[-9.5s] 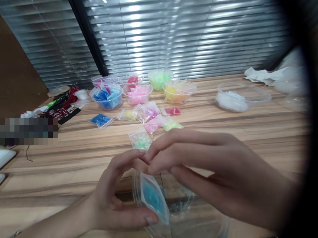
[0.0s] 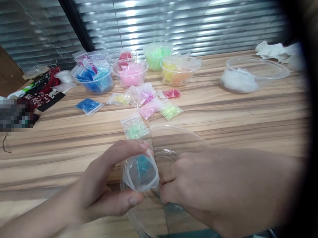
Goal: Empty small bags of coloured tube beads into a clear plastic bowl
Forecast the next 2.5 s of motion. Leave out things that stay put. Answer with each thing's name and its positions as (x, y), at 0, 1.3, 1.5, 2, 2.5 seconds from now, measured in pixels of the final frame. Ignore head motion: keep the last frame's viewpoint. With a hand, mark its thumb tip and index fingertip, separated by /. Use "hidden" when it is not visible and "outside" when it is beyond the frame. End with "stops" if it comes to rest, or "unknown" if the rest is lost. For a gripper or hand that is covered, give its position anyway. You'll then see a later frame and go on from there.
small zip bag of light blue tube beads: (142, 171) (140, 172) (139, 172) (140, 172) (142, 179)
left hand: (133, 199)/(139, 149) (127, 204)/(133, 149) (129, 210)/(132, 148) (129, 198)/(137, 148) (138, 210)/(148, 153)

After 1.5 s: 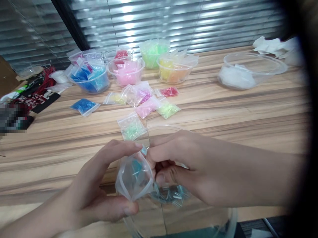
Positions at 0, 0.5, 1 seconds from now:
small zip bag of light blue tube beads: (136, 173) (137, 173) (139, 181)
left hand: (126, 212)/(129, 149) (126, 200)/(133, 149) (135, 213)/(144, 154)
right hand: (161, 175)/(160, 189) (149, 151)/(148, 161) (151, 169)/(137, 181)

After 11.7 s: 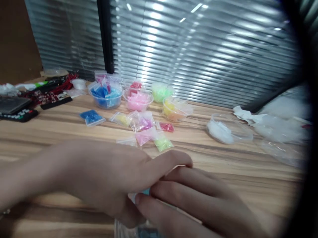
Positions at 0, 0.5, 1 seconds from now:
small zip bag of light blue tube beads: (156, 201) (163, 202) (157, 188)
right hand: (164, 208)/(142, 201) (199, 163)/(183, 162) (183, 159)/(170, 153)

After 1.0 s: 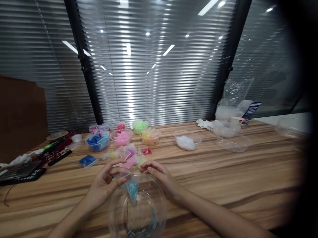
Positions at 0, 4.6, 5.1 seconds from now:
small zip bag of light blue tube beads: (132, 189) (152, 177) (150, 181)
left hand: (127, 176)/(126, 161) (142, 231)/(156, 221) (147, 233)/(149, 231)
right hand: (147, 167)/(142, 167) (152, 183)/(150, 165) (152, 189)/(146, 171)

